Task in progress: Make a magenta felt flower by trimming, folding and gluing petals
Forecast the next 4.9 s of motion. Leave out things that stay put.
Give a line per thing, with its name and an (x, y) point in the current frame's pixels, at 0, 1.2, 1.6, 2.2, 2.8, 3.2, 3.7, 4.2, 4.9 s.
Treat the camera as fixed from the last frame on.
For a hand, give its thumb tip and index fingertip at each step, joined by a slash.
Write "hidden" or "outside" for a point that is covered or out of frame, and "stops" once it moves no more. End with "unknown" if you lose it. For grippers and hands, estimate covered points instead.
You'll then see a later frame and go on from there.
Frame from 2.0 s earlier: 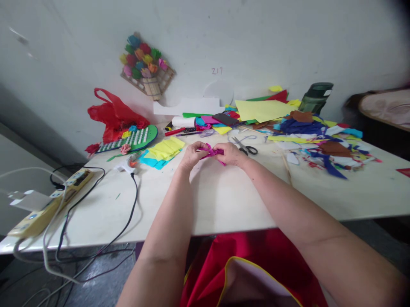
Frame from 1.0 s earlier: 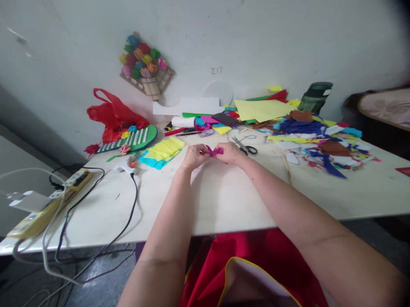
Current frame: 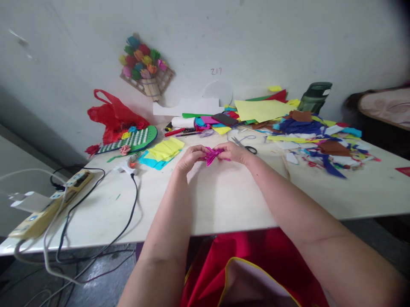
left hand: (206, 156)/(209, 154) (211, 148)/(206, 148) (208, 146)/(207, 147) (208, 150)/(208, 149) stops
right hand: (218, 157)/(211, 157) (211, 151)/(205, 152) (213, 150)/(205, 147) (215, 150)/(208, 146) (216, 150)/(210, 150) (217, 149)/(211, 148) (216, 149)/(212, 150) (217, 148)/(212, 147) (216, 151)/(215, 153)

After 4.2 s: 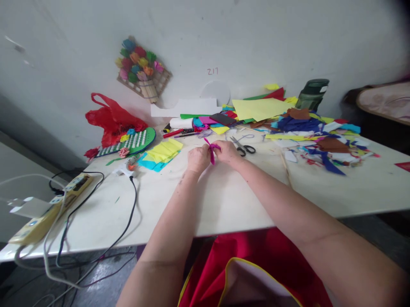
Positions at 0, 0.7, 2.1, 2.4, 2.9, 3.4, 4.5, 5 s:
right hand: (215, 149)/(210, 148) (214, 152)/(213, 153) (215, 155)/(213, 157) (214, 152)/(213, 154) (215, 154)/(213, 155) (215, 155)/(213, 156) (216, 153)/(215, 153) (215, 151)/(215, 151)

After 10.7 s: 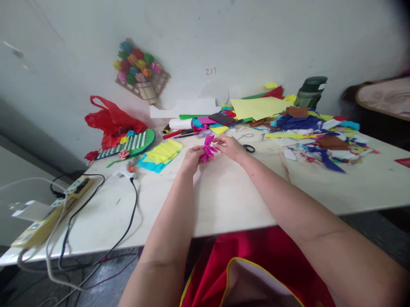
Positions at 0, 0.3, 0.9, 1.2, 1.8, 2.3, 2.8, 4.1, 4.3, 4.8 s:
left hand: (208, 151)/(207, 149) (207, 150)/(205, 149) (210, 152)/(209, 150) (206, 144)/(209, 148) (208, 144)/(204, 149) (197, 137)/(204, 149) (192, 137)/(203, 149) (207, 149)/(207, 149) (208, 149)/(208, 150) (211, 151)/(210, 152)

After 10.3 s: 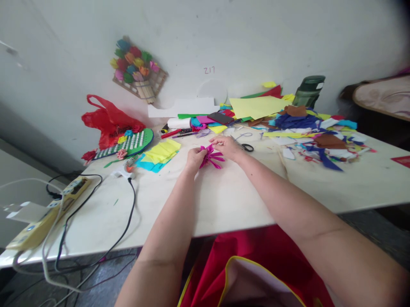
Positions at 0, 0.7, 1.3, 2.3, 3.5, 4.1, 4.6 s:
magenta felt flower: (209, 156) (210, 157) (207, 158) (208, 157) (207, 157) (204, 159) (202, 163)
right hand: (213, 146)/(211, 148) (211, 151)/(210, 152) (209, 151)/(207, 155) (209, 151)/(209, 153) (209, 150)/(208, 152) (208, 152)/(206, 157) (202, 156)/(197, 159)

